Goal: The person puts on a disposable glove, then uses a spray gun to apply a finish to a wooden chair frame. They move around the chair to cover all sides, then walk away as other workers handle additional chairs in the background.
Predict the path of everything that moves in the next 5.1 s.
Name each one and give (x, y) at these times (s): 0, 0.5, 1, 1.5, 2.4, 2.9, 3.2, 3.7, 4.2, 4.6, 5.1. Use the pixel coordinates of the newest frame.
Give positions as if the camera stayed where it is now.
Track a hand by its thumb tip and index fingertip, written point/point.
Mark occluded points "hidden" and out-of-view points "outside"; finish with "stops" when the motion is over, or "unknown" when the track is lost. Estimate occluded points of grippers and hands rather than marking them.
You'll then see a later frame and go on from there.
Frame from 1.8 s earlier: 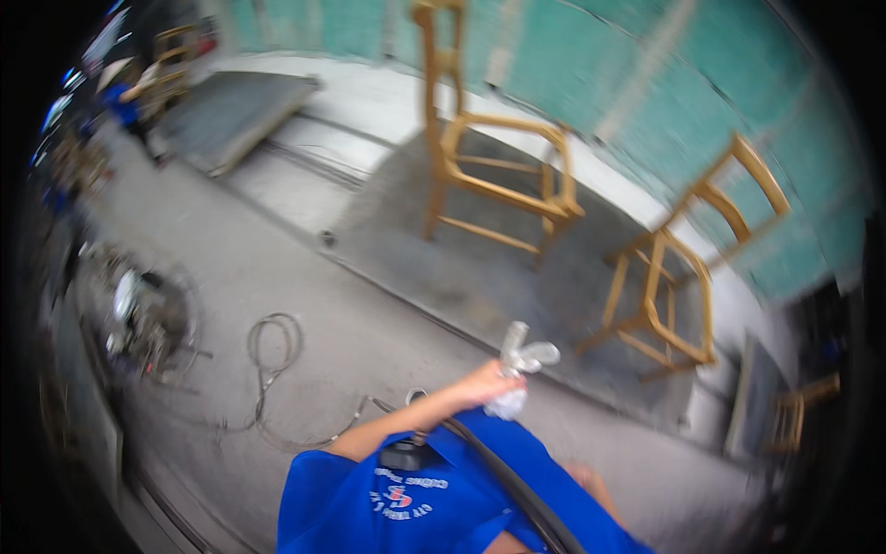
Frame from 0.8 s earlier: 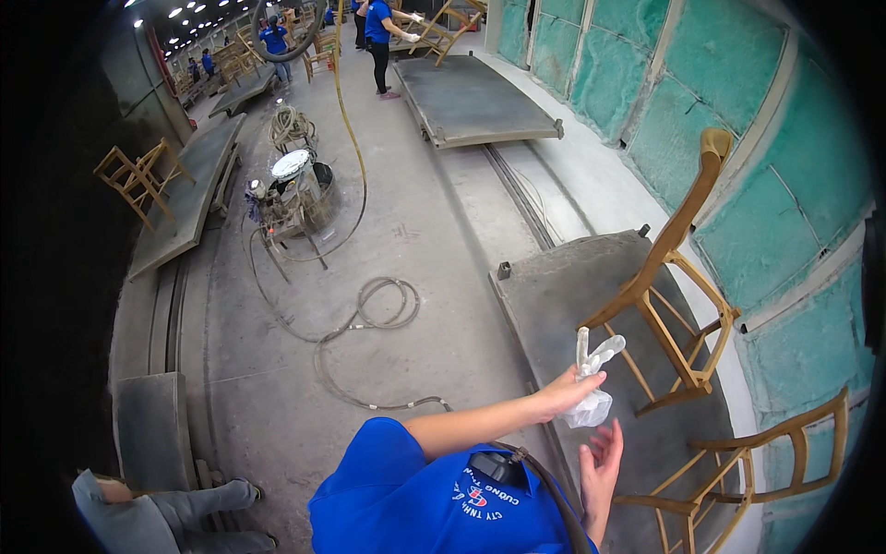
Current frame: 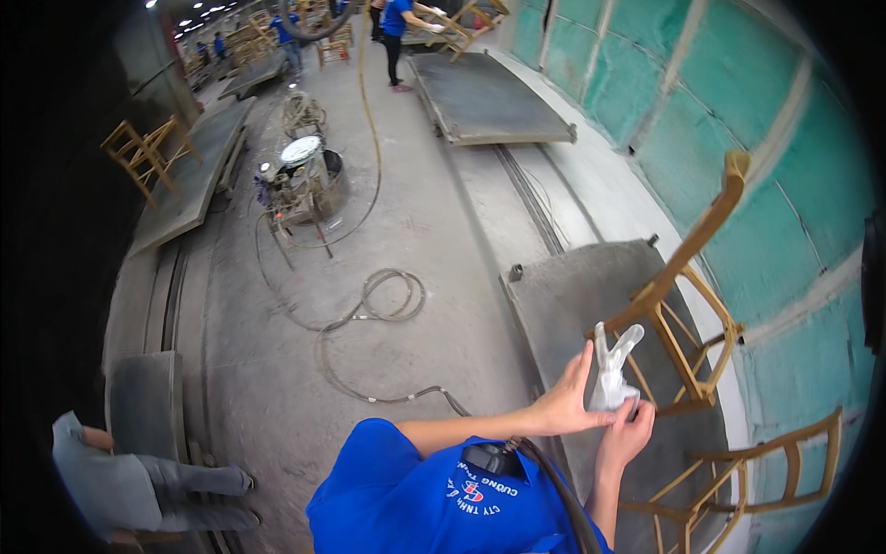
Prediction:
left hand: (606, 414)/(584, 341) (581, 387)/(586, 369) (582, 405)/(596, 393) (587, 410)/(598, 403) (584, 350)/(595, 349) (578, 328)/(591, 318) (577, 338)/(589, 331) (572, 326)/(586, 324) (567, 303)/(586, 303) (562, 292)/(586, 292) (564, 271)/(585, 273)
right hand: (630, 400)/(629, 408) (601, 415)/(626, 402) (595, 417)/(618, 408) (612, 405)/(621, 399) (577, 371)/(581, 369) (564, 365)/(566, 365) (558, 361)/(560, 360) (546, 361)/(548, 352) (557, 342)/(560, 341) (545, 331)/(549, 330) (538, 313)/(542, 317)

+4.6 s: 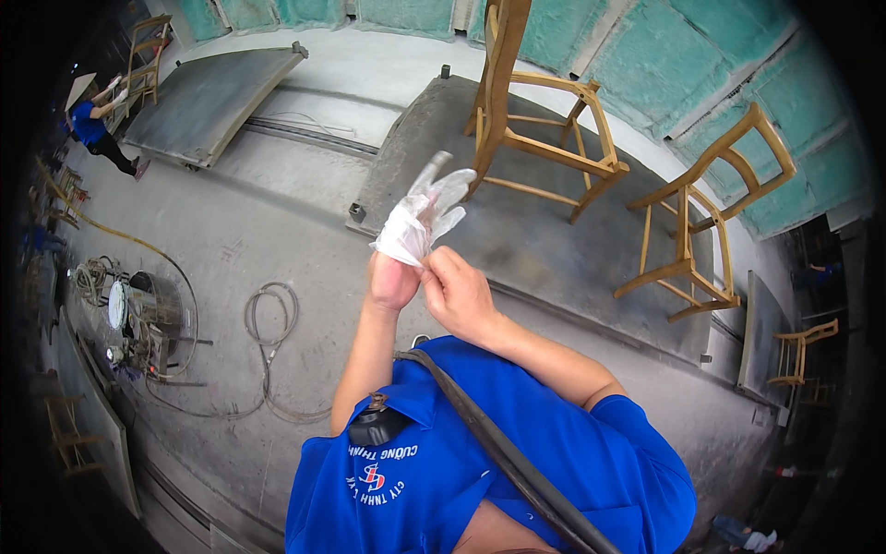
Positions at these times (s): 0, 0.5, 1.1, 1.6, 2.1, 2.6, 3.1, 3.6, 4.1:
dark rubber hose: (498, 447) (498, 447) (498, 447) (498, 447) (498, 447) (498, 447) (498, 447) (498, 447) (508, 309)
left hand: (403, 222)/(425, 196) (385, 202)/(406, 179) (400, 190)/(407, 170) (399, 163)/(397, 151) (333, 153)/(384, 140) (357, 177)/(401, 175) (463, 277)/(457, 298) (501, 274)/(491, 289) (445, 172)/(451, 186)
right hand: (425, 273)/(427, 270) (401, 266)/(408, 265) (396, 266)/(396, 263) (396, 254)/(393, 252) (373, 259)/(373, 257) (394, 263)/(400, 257) (463, 415)/(459, 424) (493, 398)/(487, 402) (651, 332)/(640, 334)

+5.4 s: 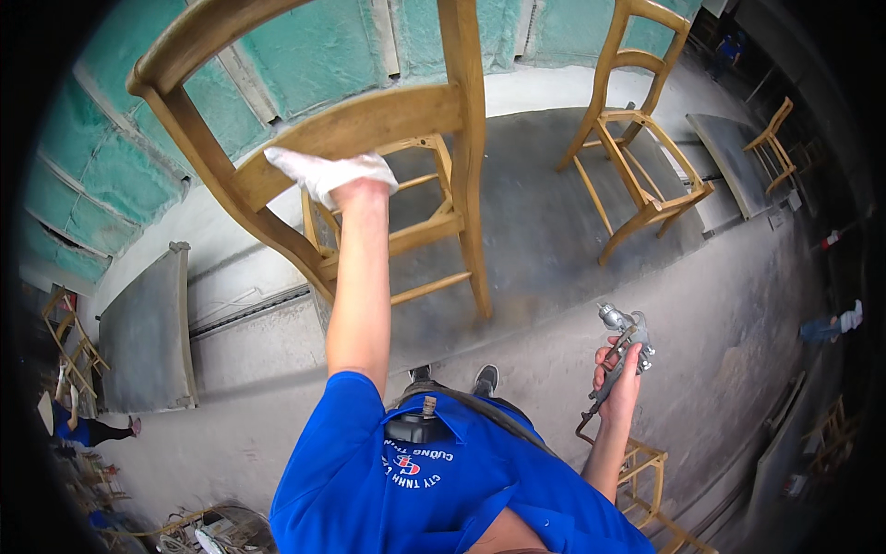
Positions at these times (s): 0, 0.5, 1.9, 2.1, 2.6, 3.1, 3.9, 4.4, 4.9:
wooden chair frame: (395, 238) (375, 171) (367, 105) (362, 106) (364, 111) (370, 107) (350, 110) (340, 112) (350, 109)
metal spray gun: (626, 339) (592, 319) (531, 191) (509, 149) (490, 143) (512, 225) (394, 230) (377, 208) (389, 224)
dark rubber hose: (491, 413) (448, 386) (550, 310) (532, 316) (510, 282) (511, 327) (417, 360) (391, 335) (400, 358)
left hand: (267, 156)/(286, 145) (320, 241)/(285, 255) (310, 252)/(307, 260) (312, 255)/(310, 265) (316, 261)/(317, 274) (323, 264)/(323, 271) (331, 273)/(332, 276) (340, 269)/(338, 281) (340, 269)/(337, 276)
right hand: (641, 344)/(612, 341) (606, 324)/(580, 324) (536, 189)/(519, 202) (521, 153)/(500, 162) (493, 140)/(481, 155) (513, 222)/(505, 240) (394, 229)/(386, 246) (373, 207)/(369, 224) (384, 228)/(392, 233)

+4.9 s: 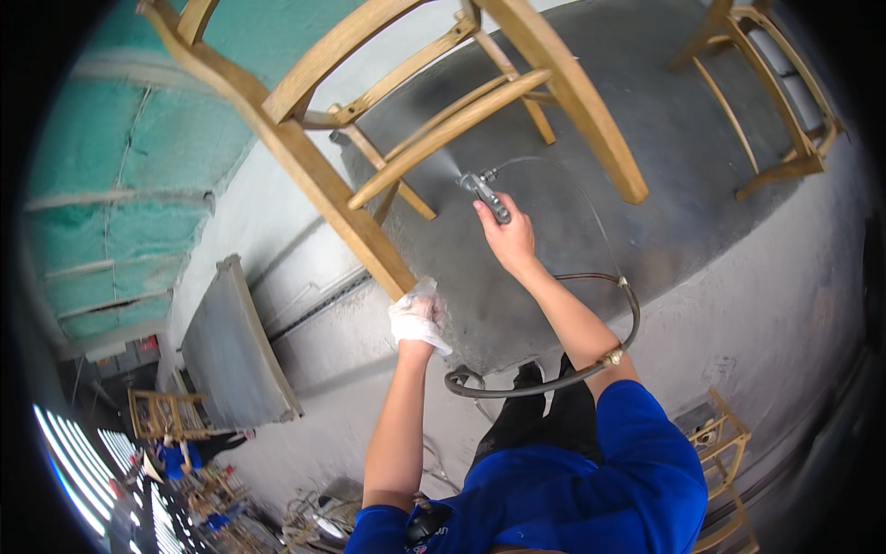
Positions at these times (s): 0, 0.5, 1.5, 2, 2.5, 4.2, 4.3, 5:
wooden chair frame: (353, 39) (368, 26) (376, 34) (409, 88) (468, 123) (487, 173) (491, 173) (542, 176)
metal spray gun: (485, 193) (567, 215) (431, 151) outside hidden (674, 459) (680, 455) (796, 293)
dark rubber hose: (540, 388) (559, 424) (546, 495) (540, 530) outside (521, 534) (529, 533) (653, 466)
left hand: (431, 286)/(431, 300) (430, 270)/(431, 285) (454, 267)/(452, 272) (487, 297)/(482, 303) (509, 308)/(507, 304) (497, 258)/(494, 268) (502, 264)/(497, 274) (577, 375)/(557, 388)
right hand: (480, 203)/(491, 202) (558, 229)/(557, 227) (414, 190)/(442, 160) outside unknown

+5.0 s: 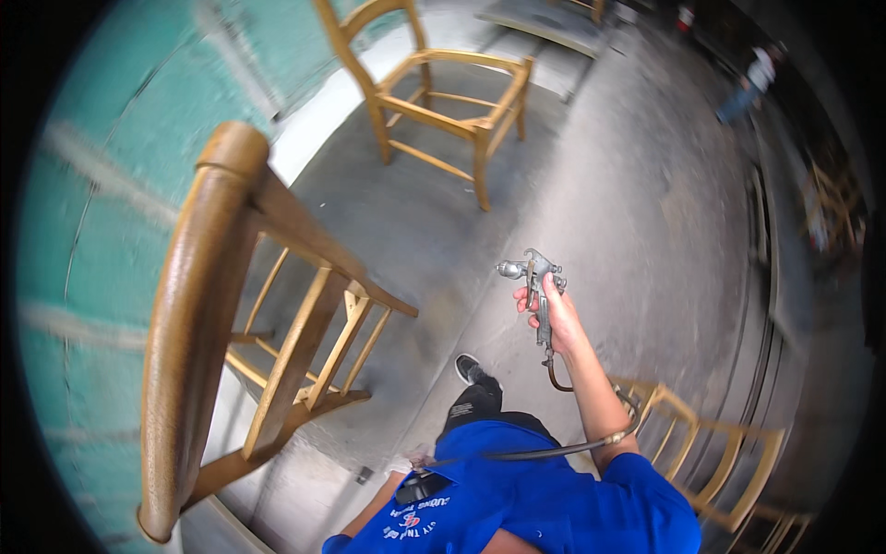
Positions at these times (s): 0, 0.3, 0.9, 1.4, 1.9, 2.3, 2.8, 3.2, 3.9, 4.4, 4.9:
metal spray gun: (537, 277) (462, 205) (329, 170) (349, 187) (419, 233) (372, 179) (402, 204) (452, 250) (577, 174) (354, 412) (384, 406)
dark rubber hose: (526, 454) (514, 394) (489, 300) (503, 298) (579, 344) (569, 312) (586, 313) (593, 325) (635, 412) (573, 489) (540, 516)
left hand: (436, 433)/(436, 449) (391, 413)/(413, 433) (441, 430)/(469, 432) (447, 432)/(482, 429) (452, 438)/(478, 443) (466, 443)/(495, 439) (482, 451)/(515, 440) (494, 449)/(527, 439) (471, 474)/(502, 471) outside/(489, 553) outside
right hand: (549, 271)/(525, 280) (462, 197)/(454, 217) (323, 171)/(326, 182) (346, 193)/(347, 195) (419, 238)/(411, 232) (373, 190)/(363, 181) (399, 211)/(404, 222) (443, 247)/(450, 260) (605, 160)/(547, 190) (350, 426)/(357, 427) (388, 415)/(375, 399)

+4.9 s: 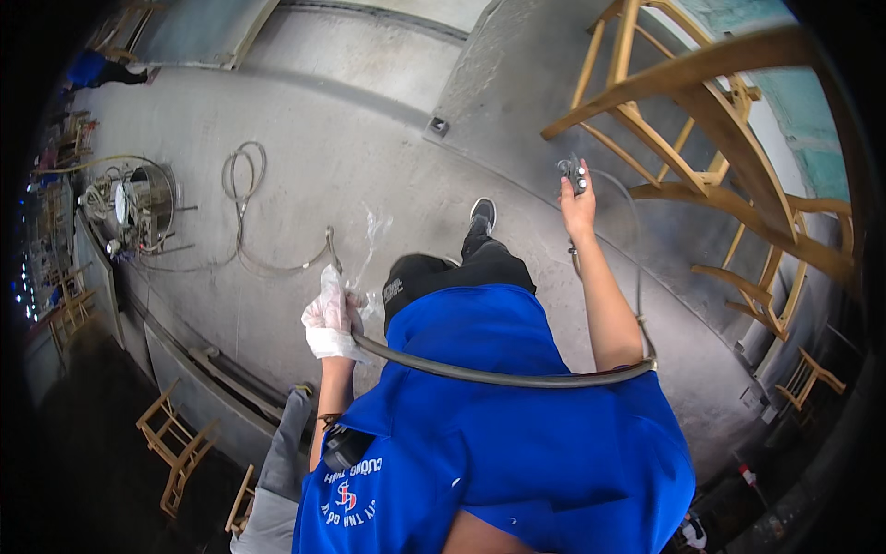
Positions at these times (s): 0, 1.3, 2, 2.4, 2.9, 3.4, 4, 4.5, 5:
metal spray gun: (573, 173) (672, 344) hidden (808, 325) (631, 230) (660, 221) (740, 273) (799, 379) (765, 458)
dark rubber hose: (498, 378) (276, 407) (452, 440) (458, 414) (473, 360) (466, 359) (446, 383) (414, 412) (416, 374)
left hand: (325, 272)/(351, 302) (415, 129)/(391, 180) (453, 153)/(422, 186) (435, 156)/(413, 186) (376, 165)/(370, 209) (387, 178)/(377, 213) (391, 152)/(375, 194) (419, 144)/(397, 183) (414, 115)/(398, 151)
right hand: (566, 177)/(579, 162) (604, 408)/(750, 341) unknown

